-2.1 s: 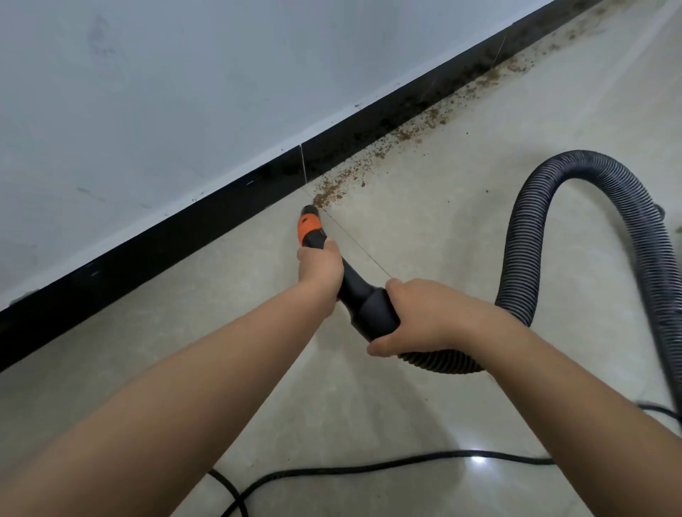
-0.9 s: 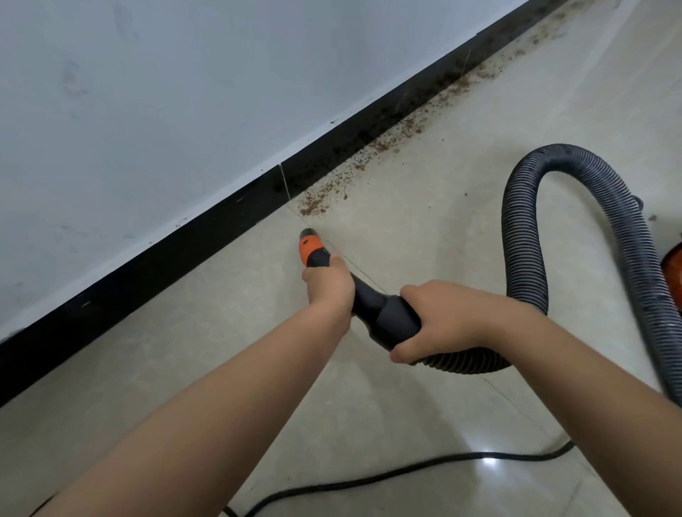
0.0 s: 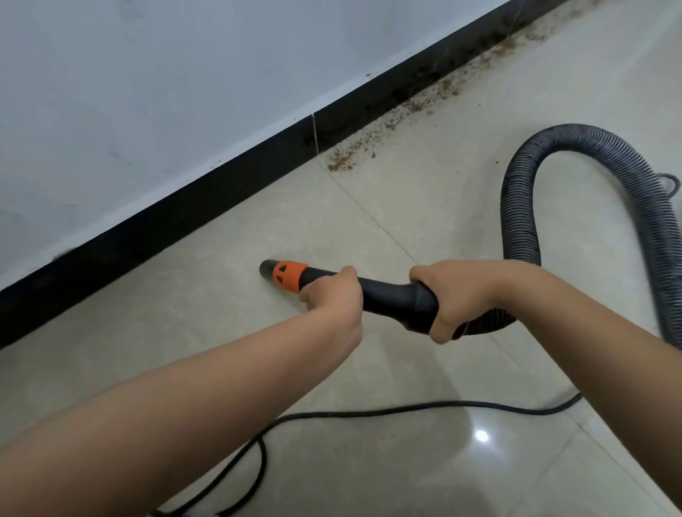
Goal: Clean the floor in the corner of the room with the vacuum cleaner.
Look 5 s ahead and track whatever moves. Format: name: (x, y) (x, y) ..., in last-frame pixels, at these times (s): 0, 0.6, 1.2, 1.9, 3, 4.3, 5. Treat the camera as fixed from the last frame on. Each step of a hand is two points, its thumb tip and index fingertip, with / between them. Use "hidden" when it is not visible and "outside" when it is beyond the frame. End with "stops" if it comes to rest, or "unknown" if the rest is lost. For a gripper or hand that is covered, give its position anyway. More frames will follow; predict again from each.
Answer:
vacuum hose with black and orange handle: (400, 302) (452, 278) (375, 286) (398, 251) (409, 228) (411, 216) (404, 212)
left hand: (348, 270)/(319, 287) (391, 239)/(372, 251) (322, 244)/(306, 261) (362, 205)/(346, 219) (358, 175)/(347, 192) (373, 175)/(358, 185) (368, 167)/(355, 177)
right hand: (430, 339)/(417, 305) (482, 326)/(465, 302) (392, 323)/(393, 308) (397, 288)/(415, 266) (409, 252)/(416, 229) (420, 241)/(426, 224) (405, 235)/(422, 211)

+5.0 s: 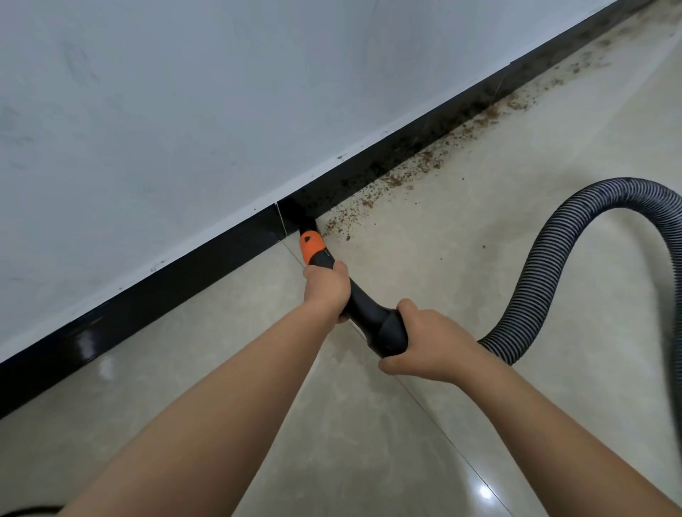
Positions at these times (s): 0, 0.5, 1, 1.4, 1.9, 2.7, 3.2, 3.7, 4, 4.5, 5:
vacuum hose with black and orange handle: (376, 322) (371, 362) (337, 357) (356, 369) (258, 387) (370, 325) (418, 304) (445, 317) (401, 306) (399, 310) (449, 314)
left hand: (336, 263)/(323, 270) (316, 301)/(294, 309) (293, 297)/(276, 304) (293, 311)/(271, 328) (196, 333)/(180, 351) (332, 264)/(314, 273) (383, 254)/(379, 267) (397, 263)/(391, 271) (359, 249)/(345, 256) (353, 249)/(337, 256) (396, 251)/(376, 260)
right hand: (375, 360)/(396, 327) (377, 409)/(391, 364) (335, 405)/(357, 367) (364, 419)/(365, 380) (259, 440)/(264, 401) (366, 373)/(386, 339) (426, 355)/(449, 347) (455, 369)/(467, 357) (401, 349)/(414, 338) (400, 349)/(411, 333) (452, 361)/(465, 347)

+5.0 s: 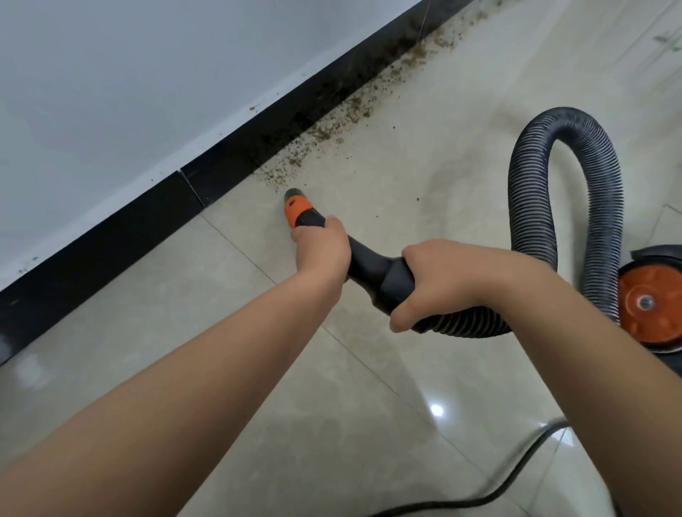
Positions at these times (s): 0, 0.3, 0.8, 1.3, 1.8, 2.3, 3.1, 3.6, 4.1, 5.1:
vacuum hose with black and orange handle: (384, 278) (351, 275) (335, 258) (332, 269) (390, 267) (331, 264) (345, 258) (375, 257) (340, 265) (339, 267)
left hand: (326, 217)/(307, 228) (295, 215)/(280, 227) (287, 203)/(270, 214) (283, 209)/(267, 219) (340, 210)/(326, 219) (290, 204)/(278, 213) (302, 201)/(287, 211) (329, 203)/(322, 214) (284, 216)/(270, 227) (285, 217)/(279, 233)
right hand: (386, 328)/(400, 310) (360, 319)/(372, 304) (343, 296)/(352, 281) (339, 311)/(349, 298) (397, 314)/(414, 301) (336, 305)/(350, 294) (349, 295)/(368, 284) (379, 299)/(399, 290) (348, 308)/(357, 281) (331, 310)/(352, 283)

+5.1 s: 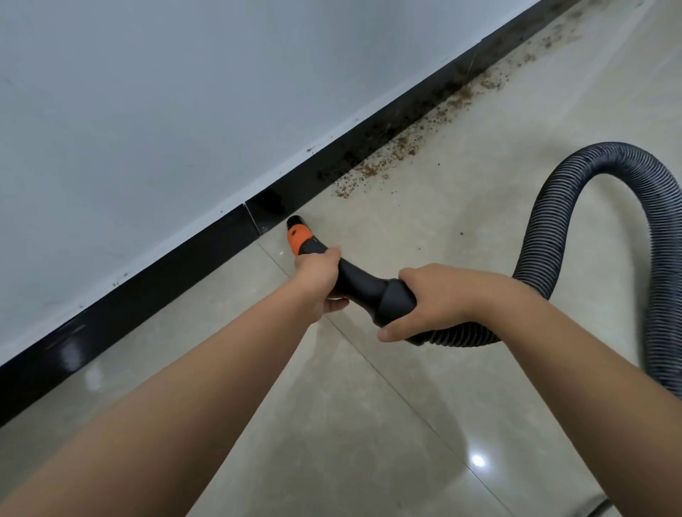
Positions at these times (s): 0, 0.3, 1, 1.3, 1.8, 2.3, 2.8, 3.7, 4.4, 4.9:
vacuum hose with black and orange handle: (382, 296) (393, 281) (431, 268) (464, 284) (417, 274) (408, 249) (434, 274) (427, 259) (410, 250) (431, 251)
left hand: (333, 247)/(326, 261) (352, 234)/(338, 247) (389, 222)/(375, 231) (399, 240)/(361, 250) (366, 225)/(332, 225) (362, 204)/(325, 209) (375, 231)/(342, 244) (381, 212)/(353, 220) (366, 201)/(345, 206) (394, 206)/(363, 200)
right hand: (374, 338)/(395, 314) (398, 317)/(409, 298) (437, 304)/(454, 276) (477, 319)/(480, 293) (416, 307)/(426, 281) (411, 279)/(418, 267) (449, 312)/(448, 293) (425, 290)/(440, 265) (417, 288)/(422, 243) (446, 289)/(452, 250)

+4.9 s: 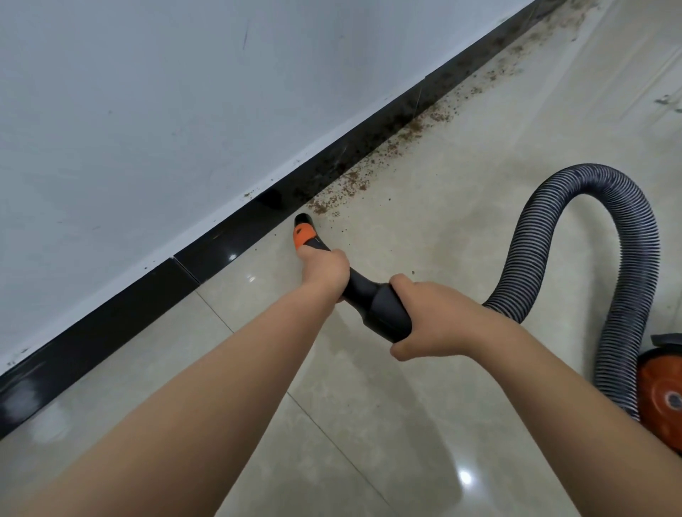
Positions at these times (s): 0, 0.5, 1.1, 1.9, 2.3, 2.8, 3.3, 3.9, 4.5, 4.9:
vacuum hose with black and orange handle: (374, 302) (343, 352) (349, 312) (417, 301) (389, 311) (533, 390) (482, 348) (524, 385) (382, 301) (356, 261)
left hand: (335, 252)/(306, 245) (287, 307)/(253, 315) (308, 258)/(276, 259) (363, 244)/(335, 253) (343, 258)/(310, 258) unknown
right hand: (387, 347)/(392, 303) (373, 405)/(366, 351) (361, 363)/(365, 315) (434, 347)/(434, 301) (411, 362)/(412, 315) (576, 469)/(575, 431) (501, 408)/(511, 387) (640, 486)/(548, 422) (394, 345)/(402, 329) (366, 300)/(391, 281)

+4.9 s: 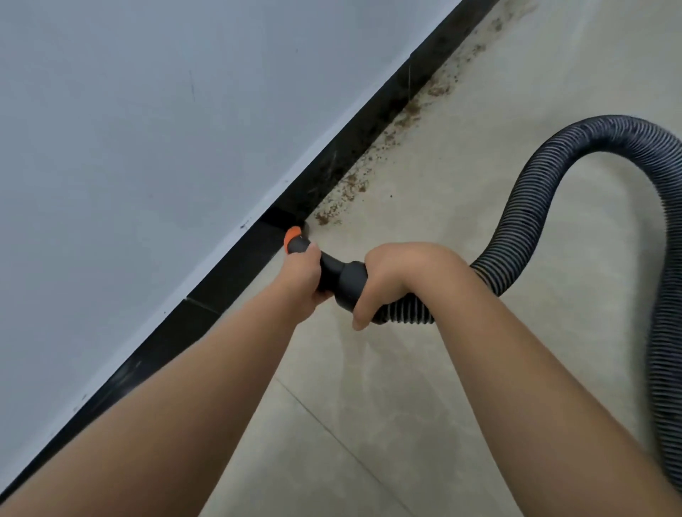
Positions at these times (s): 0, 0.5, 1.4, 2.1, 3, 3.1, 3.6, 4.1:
vacuum hose with black and orange handle: (343, 280) (375, 291) (395, 277) (390, 274) (397, 299) (391, 299) (397, 270) (407, 251)
left hand: (317, 245)/(312, 254) (332, 249)/(333, 263) (336, 239)/(324, 251) (339, 233)/(322, 242) (343, 268)/(314, 276) (339, 269)/(313, 280) (355, 232)/(336, 245) (369, 216)/(352, 229)
right hand: (350, 323)/(374, 300) (377, 330)/(402, 316) (398, 309)/(409, 286) (392, 303)/(402, 265) (410, 331)/(405, 295) (405, 330)/(399, 296) (397, 300)/(408, 270) (407, 279)/(416, 253)

